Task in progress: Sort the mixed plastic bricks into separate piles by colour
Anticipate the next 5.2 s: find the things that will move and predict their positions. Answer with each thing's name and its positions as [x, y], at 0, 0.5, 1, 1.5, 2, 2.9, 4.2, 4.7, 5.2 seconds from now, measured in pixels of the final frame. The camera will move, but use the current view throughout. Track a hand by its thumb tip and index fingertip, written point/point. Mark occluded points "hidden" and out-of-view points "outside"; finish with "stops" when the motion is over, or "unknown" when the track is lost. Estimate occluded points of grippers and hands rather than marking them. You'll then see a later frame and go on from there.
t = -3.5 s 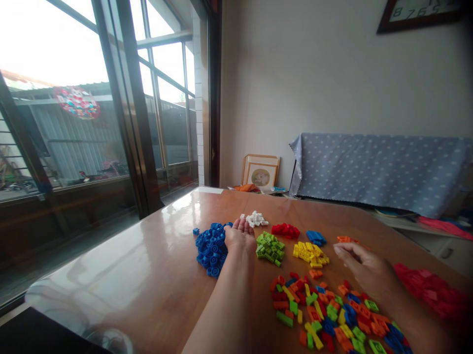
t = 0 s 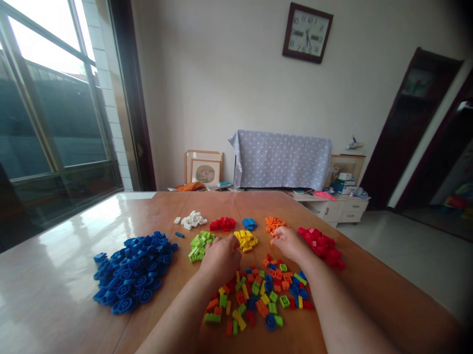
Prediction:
small red brick: hidden hidden hidden [266, 258] [261, 242] [223, 230] hidden hidden hidden
small red brick: hidden hidden hidden hidden hidden hidden hidden [278, 260] [253, 244]
left hand: [234, 253]/[238, 250] [234, 252]/[238, 250] [235, 252]/[238, 250] [236, 253]/[239, 251] [229, 236]/[229, 236] [179, 224]/[181, 231] [179, 224]/[183, 229] [183, 223]/[185, 228] [184, 223]/[188, 228]
right hand: [275, 240]/[274, 237] [276, 240]/[273, 236] [275, 243]/[272, 242] [268, 256]/[272, 257] [265, 241]/[266, 244] [226, 232]/[227, 234] [239, 228]/[237, 229] [280, 263]/[286, 263] unknown

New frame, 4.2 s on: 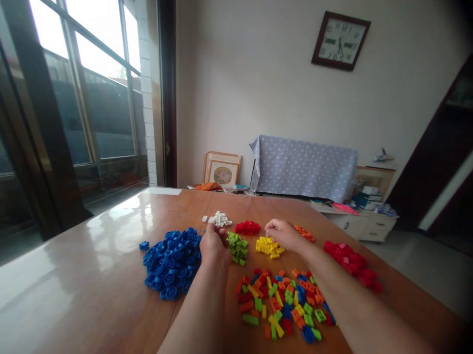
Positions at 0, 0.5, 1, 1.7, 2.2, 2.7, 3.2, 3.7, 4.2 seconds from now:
small red brick: hidden [309, 272] [282, 251] [253, 228] [248, 228] [248, 230] hidden hidden hidden
left hand: [217, 223]/[220, 228] [221, 223]/[223, 228] [222, 222]/[224, 228] [220, 222]/[223, 228] [219, 221]/[222, 228] [219, 222]/[223, 228] [228, 222]/[231, 227] [245, 223]/[244, 229] [253, 225]/[248, 234]
right hand: [270, 233]/[267, 234] [311, 275]/[318, 276] unknown

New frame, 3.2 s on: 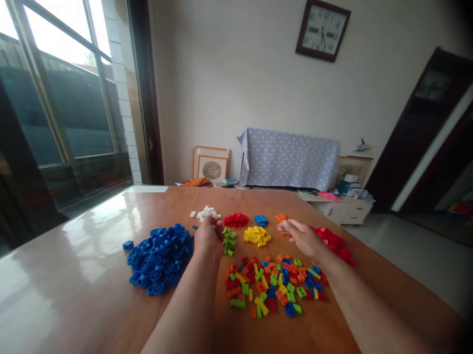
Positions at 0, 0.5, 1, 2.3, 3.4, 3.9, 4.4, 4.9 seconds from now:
heap of mixed colour bricks: [273, 283] [271, 284] [268, 285] [309, 277] stops
left hand: [213, 215]/[216, 220] [230, 215]/[230, 221] [237, 216]/[233, 225] [259, 226]/[251, 236] [275, 236]/[266, 246] [278, 242]/[271, 252] [282, 249]/[278, 256] [283, 248]/[279, 256]
right hand: [285, 223]/[278, 227] [299, 273]/[296, 254] [281, 269]/[275, 252] [303, 257]/[301, 254] [303, 256]/[301, 256] [299, 258]/[300, 258] stops

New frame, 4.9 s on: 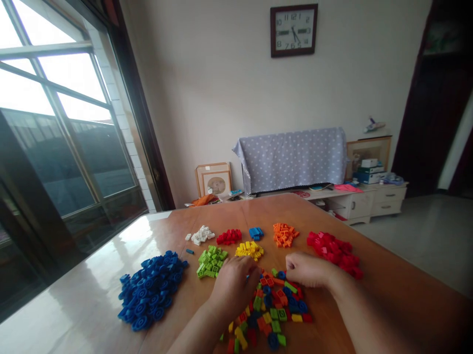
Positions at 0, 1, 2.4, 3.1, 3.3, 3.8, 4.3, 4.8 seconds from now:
small red brick: hidden [269, 251] [226, 237] [228, 234] [228, 235] hidden hidden hidden
left hand: [259, 269]/[255, 279] [268, 267]/[266, 257] [223, 244]/[227, 240] [225, 240]/[228, 240] [225, 240]/[227, 241] [252, 240]/[251, 239] [261, 246]/[261, 246] [219, 238]/[221, 238]
right hand: [292, 279]/[294, 278] [274, 251]/[276, 258] [274, 241]/[275, 246] [277, 237]/[278, 243] [277, 237]/[278, 243] [273, 243]/[273, 247] [272, 242]/[270, 245] [275, 239]/[274, 245]

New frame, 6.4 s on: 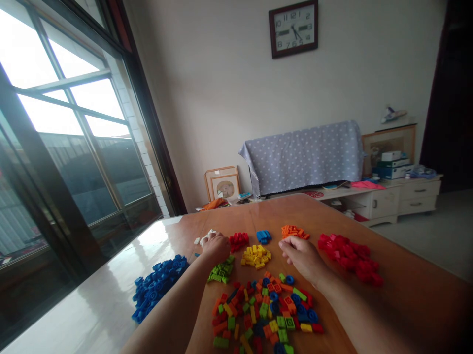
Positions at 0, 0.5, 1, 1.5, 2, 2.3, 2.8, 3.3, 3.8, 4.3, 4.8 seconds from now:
small orange brick: hidden hidden hidden hidden [269, 273] [291, 245] [292, 246] [287, 248] hidden hidden hidden
left hand: [229, 246]/[229, 250] [232, 245]/[234, 249] [256, 285]/[268, 276] [255, 287]/[269, 277] [249, 277]/[258, 273] [248, 273]/[255, 272] [243, 272]/[250, 271] [240, 272]/[247, 271] stops
right hand: [281, 243]/[282, 250] [281, 246]/[281, 253] [274, 274]/[269, 276] [277, 270]/[272, 273] [273, 273]/[274, 270] [291, 246]/[293, 246] [295, 247]/[294, 246] [291, 248]/[291, 245] [294, 272]/[300, 276] [292, 280]/[291, 278] [305, 284]/[305, 285]

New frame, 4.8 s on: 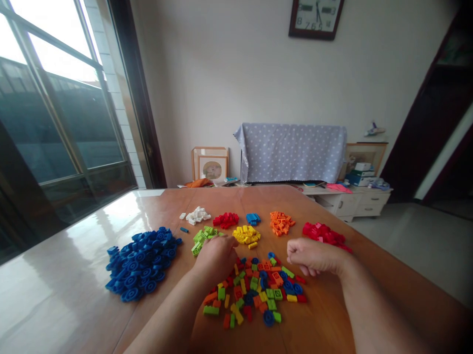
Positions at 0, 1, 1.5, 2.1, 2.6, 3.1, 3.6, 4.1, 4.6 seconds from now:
small red brick: hidden [288, 271] [280, 248] [249, 236] [229, 219] [223, 223] hidden hidden hidden
left hand: [232, 250]/[237, 248] [231, 249]/[236, 247] [229, 250]/[236, 249] [192, 217]/[195, 217] [189, 218]/[192, 218] [188, 219]/[192, 218] [190, 218]/[193, 218] [194, 218]/[197, 217] [195, 219]/[198, 218]
right hand: [293, 262]/[293, 263] [295, 275]/[292, 270] [280, 249]/[284, 250] [251, 238]/[252, 239] [233, 222]/[230, 220] [227, 227]/[224, 224] [232, 225]/[231, 224] [276, 254]/[275, 255] [274, 258]/[275, 258]

